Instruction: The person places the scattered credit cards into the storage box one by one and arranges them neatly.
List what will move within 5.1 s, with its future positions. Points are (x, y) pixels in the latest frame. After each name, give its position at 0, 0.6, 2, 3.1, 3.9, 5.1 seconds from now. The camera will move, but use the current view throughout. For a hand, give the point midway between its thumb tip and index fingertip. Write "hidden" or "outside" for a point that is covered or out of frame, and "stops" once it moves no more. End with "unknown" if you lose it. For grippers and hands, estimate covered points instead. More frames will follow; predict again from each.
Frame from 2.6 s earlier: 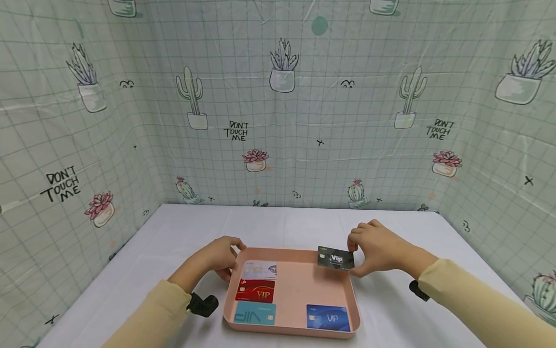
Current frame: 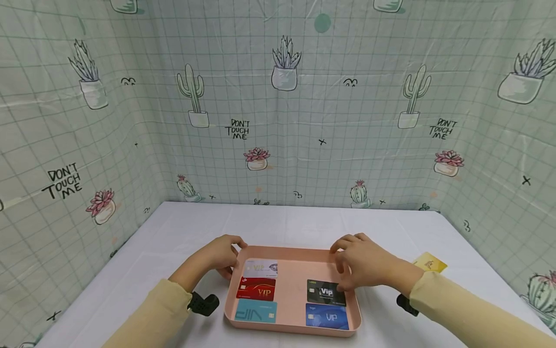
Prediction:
yellow-gold card: (429, 264) (429, 264) (428, 268) (425, 269) (405, 259) (338, 248)
right hand: (342, 279) (346, 260) (414, 253) (411, 257) (397, 248) (332, 237)

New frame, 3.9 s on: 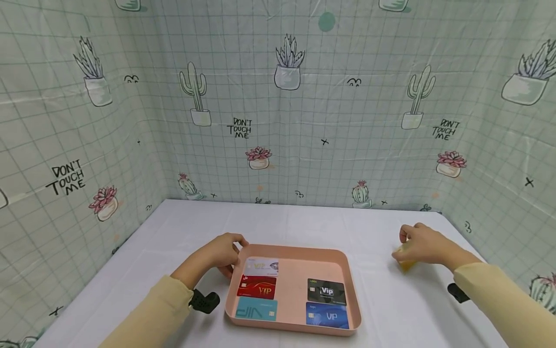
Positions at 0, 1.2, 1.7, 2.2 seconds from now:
yellow-gold card: (407, 259) (340, 247) (324, 270) hidden
right hand: (399, 248) (334, 237) (314, 254) unknown

